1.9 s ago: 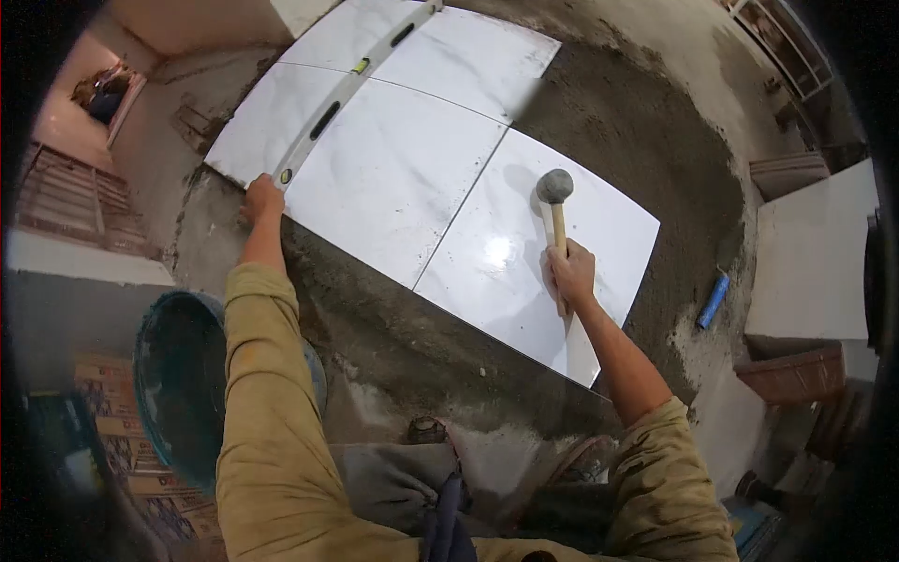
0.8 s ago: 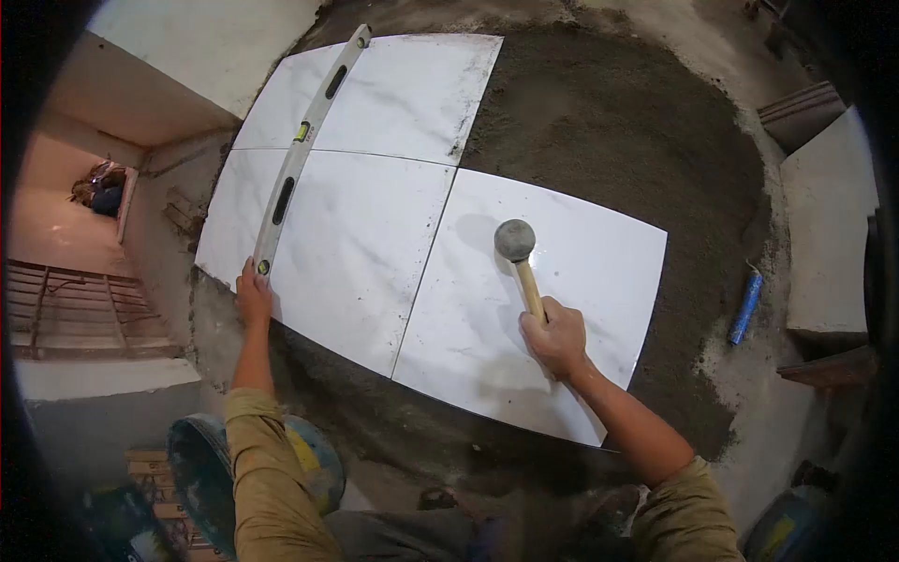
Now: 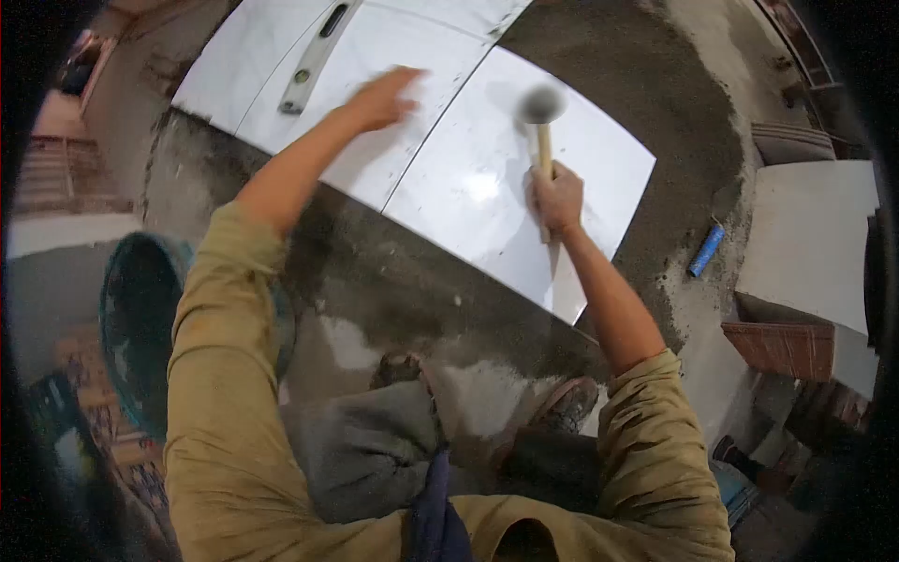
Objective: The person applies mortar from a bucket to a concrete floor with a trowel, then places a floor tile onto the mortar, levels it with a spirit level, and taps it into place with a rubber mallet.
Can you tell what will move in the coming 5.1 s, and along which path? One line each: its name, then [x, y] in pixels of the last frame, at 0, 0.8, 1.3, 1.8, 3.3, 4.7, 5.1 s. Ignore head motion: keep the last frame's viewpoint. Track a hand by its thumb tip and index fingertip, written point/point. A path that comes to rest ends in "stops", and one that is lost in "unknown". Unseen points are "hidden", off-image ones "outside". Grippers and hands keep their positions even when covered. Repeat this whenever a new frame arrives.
rubber mallet with wooden handle: [544, 143] [588, 262] [509, 210] [484, 214] [526, 215] [527, 202] [519, 234]
left hand: [414, 106]/[425, 72] [395, 200]/[440, 134] [399, 204]/[438, 133] [398, 205]/[435, 131] [394, 197]/[435, 133] [425, 184]/[459, 126] [477, 109]/[485, 83]
right hand: [536, 168]/[539, 181] [603, 301]/[610, 306] [521, 238]/[523, 260] [496, 234]/[502, 255] [547, 250]/[544, 270] [535, 240]/[528, 262] [535, 262]/[541, 273]

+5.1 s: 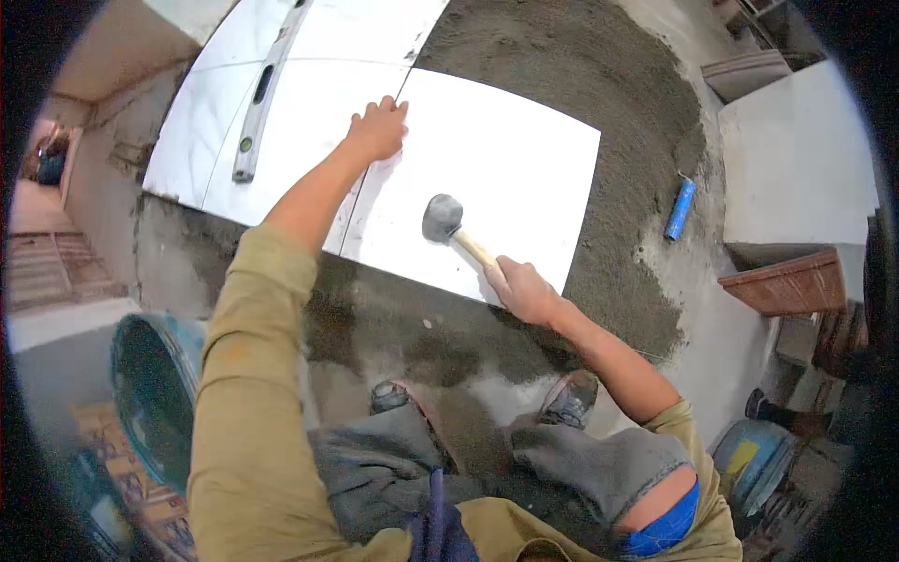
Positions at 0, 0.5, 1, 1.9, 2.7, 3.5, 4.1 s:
rubber mallet with wooden handle: [471, 246] [473, 243] [480, 221] stops
left hand: [404, 135]/[407, 108] [375, 92]/[386, 79] [354, 205]/[368, 153] [351, 209]/[369, 153] [353, 211]/[371, 155] [369, 196]/[373, 158] [378, 204]/[366, 164]
right hand: [488, 270]/[500, 279] [490, 276]/[504, 272] [507, 228]/[517, 212] [579, 183]/[592, 186] [576, 183]/[590, 188] [570, 187]/[592, 180] [573, 182]/[594, 178]

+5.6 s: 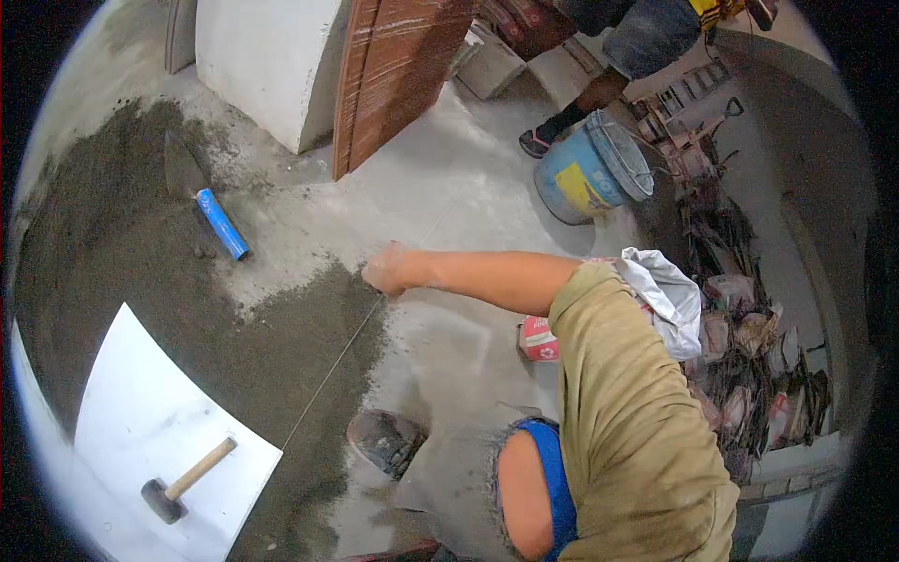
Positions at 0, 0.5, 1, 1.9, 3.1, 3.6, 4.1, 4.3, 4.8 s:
trowel with blue handle: [202, 195] [202, 195] [202, 195] [202, 195] [202, 195] [194, 189] [33, 351] [54, 420] hidden

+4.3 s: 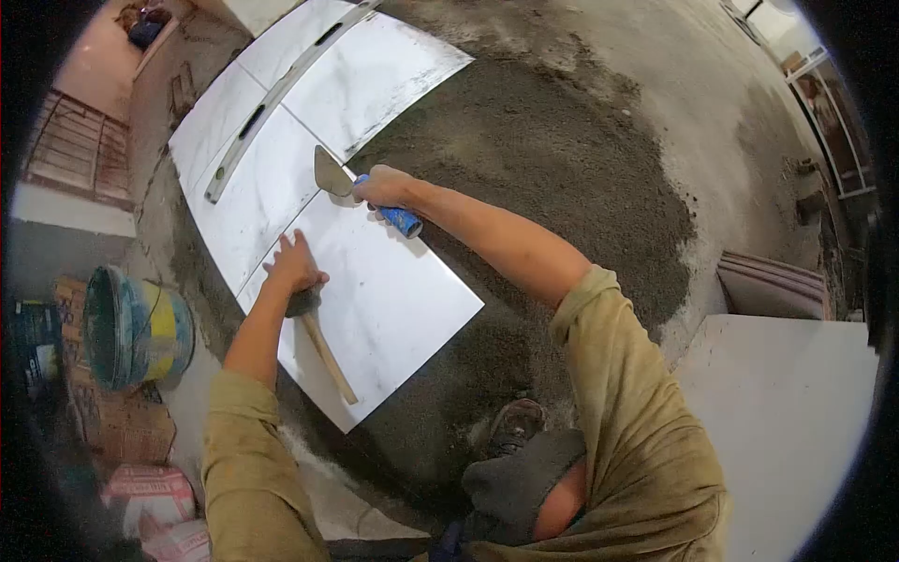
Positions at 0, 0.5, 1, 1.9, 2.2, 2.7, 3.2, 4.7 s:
trowel with blue handle: [361, 185] [485, 106] [410, 107] [483, 53] [433, 89] [436, 122] [541, 57] [379, 165]
right hand: [356, 195]/[368, 202] [492, 120]/[492, 104] [428, 110]/[417, 102] [486, 53]/[488, 49] [447, 104]/[451, 96] [450, 135]/[452, 126] [548, 65]/[550, 61] [372, 178]/[388, 166]

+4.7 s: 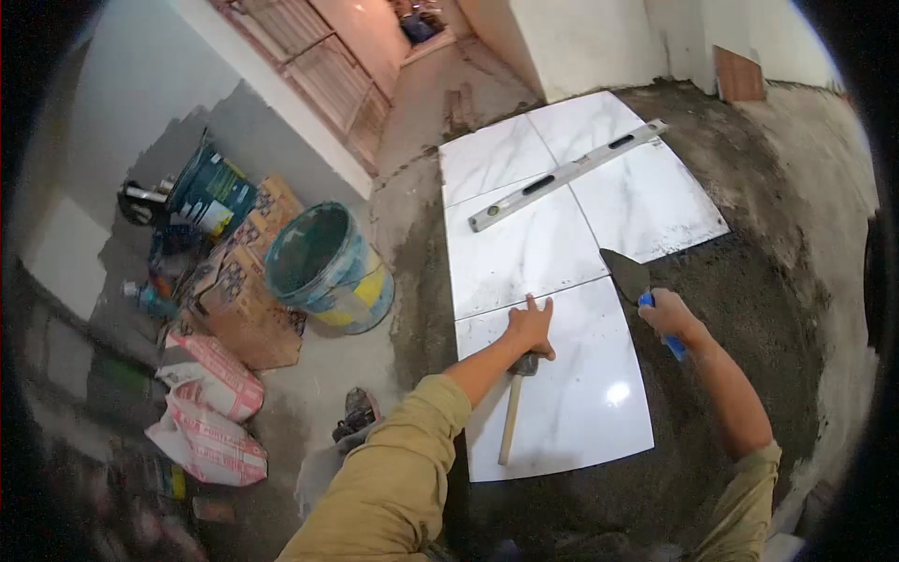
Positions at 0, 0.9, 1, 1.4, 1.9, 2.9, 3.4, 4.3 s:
trowel with blue handle: [645, 298] [729, 278] [714, 295] [700, 292] [670, 323] [719, 328] [718, 321] [744, 442]
right hand: [639, 307]/[650, 302] [728, 301]/[734, 290] [713, 321]/[720, 308] [700, 320]/[709, 303] [680, 346]/[683, 326] [717, 339]/[724, 341] [718, 336]/[720, 343] [737, 444]/[748, 448]

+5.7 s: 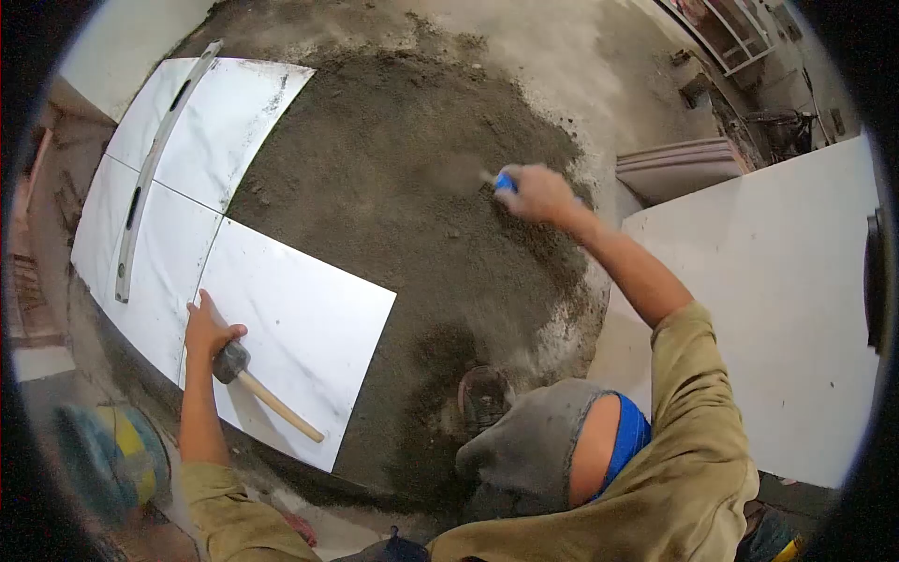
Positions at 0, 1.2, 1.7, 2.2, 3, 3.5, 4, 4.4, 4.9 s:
trowel with blue handle: [499, 181] [463, 170] [480, 238] [492, 154] [412, 139] [448, 127] [347, 181] [447, 72] [422, 76]
right hand: [503, 191]/[509, 185] [467, 182]/[474, 172] [490, 251]/[491, 238] [500, 163]/[499, 148] [423, 151]/[427, 138] [457, 140]/[458, 129] [361, 190]/[358, 180] [448, 80]/[455, 74] [425, 88]/[432, 82]

